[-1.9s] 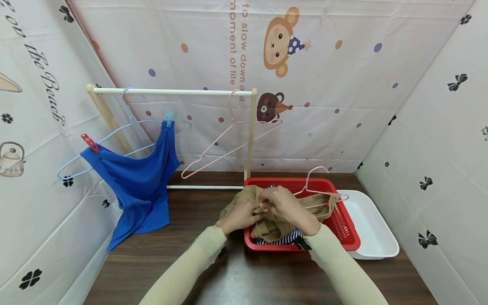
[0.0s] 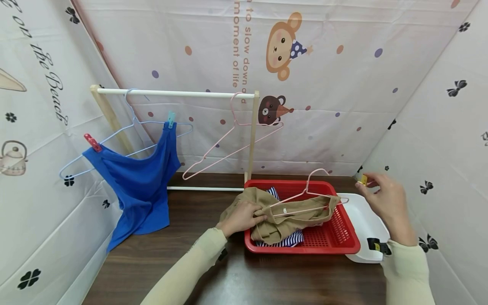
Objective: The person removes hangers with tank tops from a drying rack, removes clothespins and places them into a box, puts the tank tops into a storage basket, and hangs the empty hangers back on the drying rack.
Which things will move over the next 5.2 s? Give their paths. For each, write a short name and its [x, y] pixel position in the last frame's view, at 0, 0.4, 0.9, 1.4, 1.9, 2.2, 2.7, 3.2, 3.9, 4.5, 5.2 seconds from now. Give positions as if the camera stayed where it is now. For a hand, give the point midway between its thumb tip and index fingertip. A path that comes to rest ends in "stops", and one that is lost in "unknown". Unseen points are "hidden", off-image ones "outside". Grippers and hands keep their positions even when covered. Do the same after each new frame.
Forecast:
yellow clothespin: [364, 180] [369, 196] [367, 206] [357, 227] stops
left hand: [264, 220] [264, 220] [264, 220] [265, 220] [264, 220] [264, 220] [264, 220] [266, 219] [255, 216] [253, 219] [251, 219]
right hand: [365, 182] [370, 199] [369, 210] [366, 205] [350, 196] [338, 197] [332, 200] [334, 199] [337, 199] [353, 200] [353, 203]

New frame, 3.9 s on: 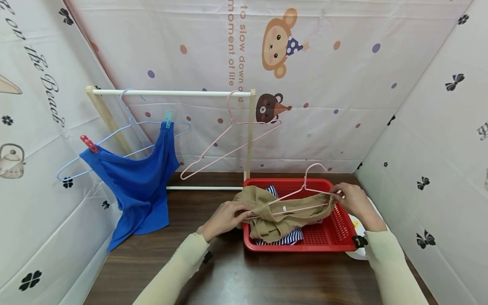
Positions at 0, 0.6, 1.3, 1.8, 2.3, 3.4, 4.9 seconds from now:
left hand: [253, 215] [251, 217] [249, 218] [248, 218] [249, 218] [262, 210] [232, 223]
right hand: [336, 196] [351, 197] [352, 200] [349, 200] [349, 196] [349, 201] [350, 204]

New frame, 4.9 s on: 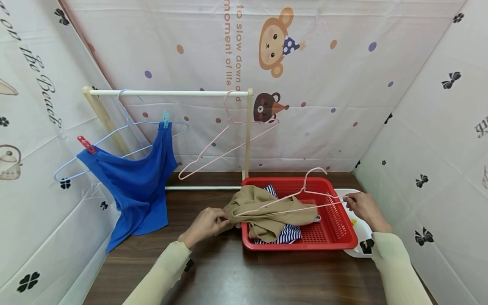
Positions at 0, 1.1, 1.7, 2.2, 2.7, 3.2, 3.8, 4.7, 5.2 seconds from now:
pink wire hanger: [300, 197] [299, 197] [298, 194] [290, 187] [275, 179] [258, 171] [234, 161] [199, 150] [179, 151]
left hand: [230, 223] [238, 213] [255, 213] [247, 207] [233, 202] [217, 198] [193, 193] [163, 194] [147, 198]
right hand: [348, 203] [346, 204] [345, 203] [343, 203] [341, 209] stops

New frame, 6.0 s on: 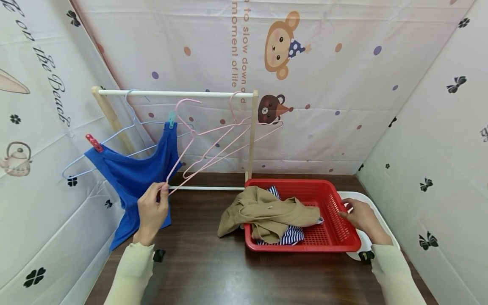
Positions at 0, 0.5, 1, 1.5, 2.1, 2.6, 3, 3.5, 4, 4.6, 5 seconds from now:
pink wire hanger: [202, 143] [217, 137] [229, 131] [235, 133] stops
left hand: [166, 186] [178, 174] [189, 162] [198, 160] [198, 159] [223, 191] [237, 215] [238, 215] [260, 202] [277, 218] [251, 202]

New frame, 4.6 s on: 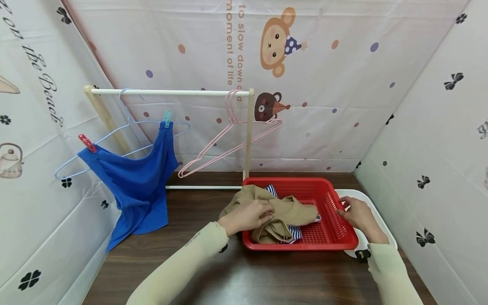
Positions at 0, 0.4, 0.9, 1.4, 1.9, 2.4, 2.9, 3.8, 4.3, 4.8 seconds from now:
left hand: [274, 217] [248, 201] [235, 209] [233, 202] [251, 185] [278, 204] [257, 194] [243, 204] [247, 195] [274, 194]

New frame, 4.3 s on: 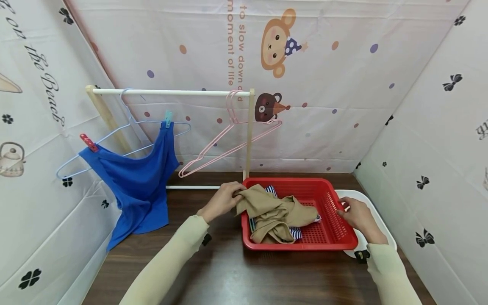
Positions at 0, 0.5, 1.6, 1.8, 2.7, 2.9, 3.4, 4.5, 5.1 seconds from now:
left hand: [247, 195] [274, 194] [249, 186] [238, 181] [149, 152] [118, 141] [80, 135] [100, 155] [101, 158]

